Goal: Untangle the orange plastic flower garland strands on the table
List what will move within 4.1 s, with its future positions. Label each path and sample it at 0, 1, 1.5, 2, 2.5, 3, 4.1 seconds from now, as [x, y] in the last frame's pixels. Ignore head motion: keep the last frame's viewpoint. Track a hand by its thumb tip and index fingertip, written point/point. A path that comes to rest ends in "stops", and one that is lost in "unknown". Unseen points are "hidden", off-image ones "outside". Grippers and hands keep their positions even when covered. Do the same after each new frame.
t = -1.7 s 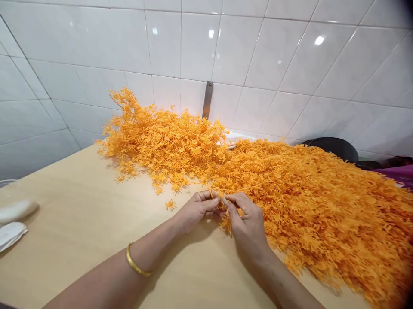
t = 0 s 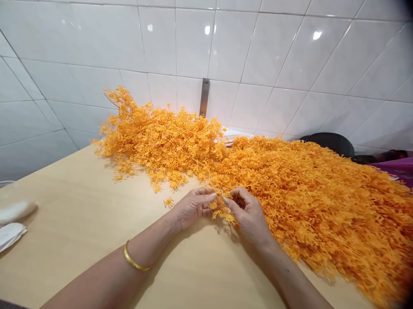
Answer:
small orange plastic flower sprig: [219, 207] [218, 212] [215, 212] [216, 208] [220, 204] [210, 201] [200, 195]
left hand: [216, 197]/[216, 193] [226, 211]/[222, 211] [225, 207]/[220, 211] [219, 200]/[213, 203] [225, 204]/[223, 211] [212, 192]/[209, 200] [199, 182]/[204, 188]
right hand: [226, 198]/[228, 203] [224, 201]/[227, 212] [282, 177]/[278, 187] [239, 205]/[236, 203] [225, 198]/[225, 204] [281, 174]/[286, 172] [295, 191]/[311, 179]

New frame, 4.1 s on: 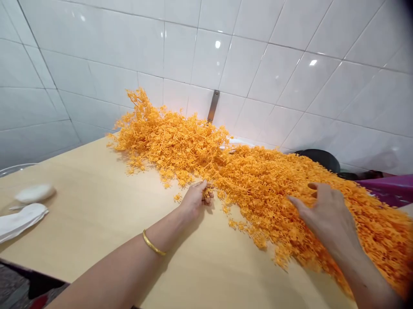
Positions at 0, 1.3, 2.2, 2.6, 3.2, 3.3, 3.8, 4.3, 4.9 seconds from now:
small orange plastic flower sprig: [208, 193] [218, 195] [220, 200] [218, 197] [216, 195] [220, 198] [238, 112] [244, 145] [255, 81]
left hand: [208, 182]/[212, 187] [220, 192]/[221, 198] [216, 186]/[220, 190] [220, 193]/[223, 194] [216, 192]/[220, 195] [223, 192]/[224, 195] [253, 125]/[248, 133] [236, 154]/[234, 160] [243, 70]/[228, 84]
right hand: [291, 194]/[304, 186] [222, 193]/[220, 193] [229, 204]/[230, 202] [210, 203]/[211, 208] [228, 270]/[231, 274] [244, 259]/[243, 252] [285, 250]/[286, 232] unknown

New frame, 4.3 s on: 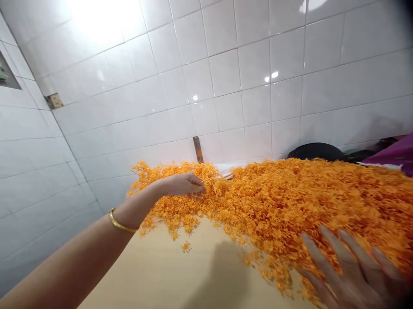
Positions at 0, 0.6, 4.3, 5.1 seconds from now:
small orange plastic flower sprig: [208, 183] [190, 146] hidden hidden
left hand: [203, 192]/[205, 197] [179, 146]/[176, 154] [191, 192]/[189, 194] [198, 187]/[189, 170]

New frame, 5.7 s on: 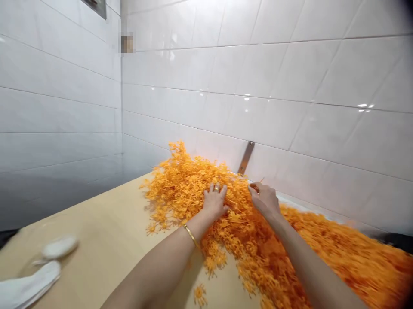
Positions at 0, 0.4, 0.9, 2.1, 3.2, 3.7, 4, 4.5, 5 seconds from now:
orange plastic flower branch: hidden hidden hidden hidden [344, 198] [290, 249] [260, 279] outside outside
left hand: [229, 207]/[225, 185] [202, 179]/[205, 175] [197, 175]/[195, 171] [222, 215]/[225, 211] [227, 199]/[221, 200] [236, 210]/[226, 198] [228, 214]/[226, 203] [197, 200]/[195, 197] [249, 216]/[252, 202]
right hand: [249, 186]/[249, 186] [238, 209]/[239, 206] [259, 197]/[253, 201] [241, 179]/[238, 183] [383, 208]/[411, 217] unknown

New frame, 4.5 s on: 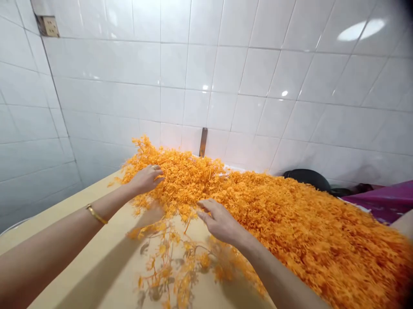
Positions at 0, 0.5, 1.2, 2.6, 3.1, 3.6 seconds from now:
orange plastic flower branch: hidden [218, 174] [221, 185] [222, 172] [242, 168] [258, 189]
left hand: [165, 177]/[164, 177] [207, 181]/[209, 172] [201, 179]/[196, 160] unknown
right hand: [199, 210]/[196, 206] [216, 178]/[218, 180] [227, 181]/[238, 185] [226, 174]/[226, 176] [249, 168]/[249, 172] [267, 187]/[263, 190]

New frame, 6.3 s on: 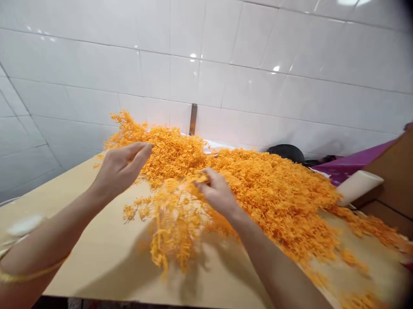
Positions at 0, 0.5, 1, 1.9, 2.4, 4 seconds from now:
orange plastic flower branch: [145, 210] [134, 231] [149, 233] [161, 218] [161, 220] hidden
orange plastic flower branch: [177, 215] [164, 232] [199, 234] [195, 229] stops
dense heap of orange plastic flowers: [274, 193] [274, 193] [274, 193] [283, 190] [284, 190] [280, 187]
left hand: [151, 151]/[156, 149] [167, 224]/[161, 194] [151, 215]/[152, 210] [165, 197]/[170, 195] [164, 196]/[165, 197] unknown
right hand: [195, 183]/[195, 182] [170, 209]/[166, 195] [232, 220]/[223, 210] [248, 215]/[242, 205] [214, 185]/[215, 180] [243, 205]/[240, 202]

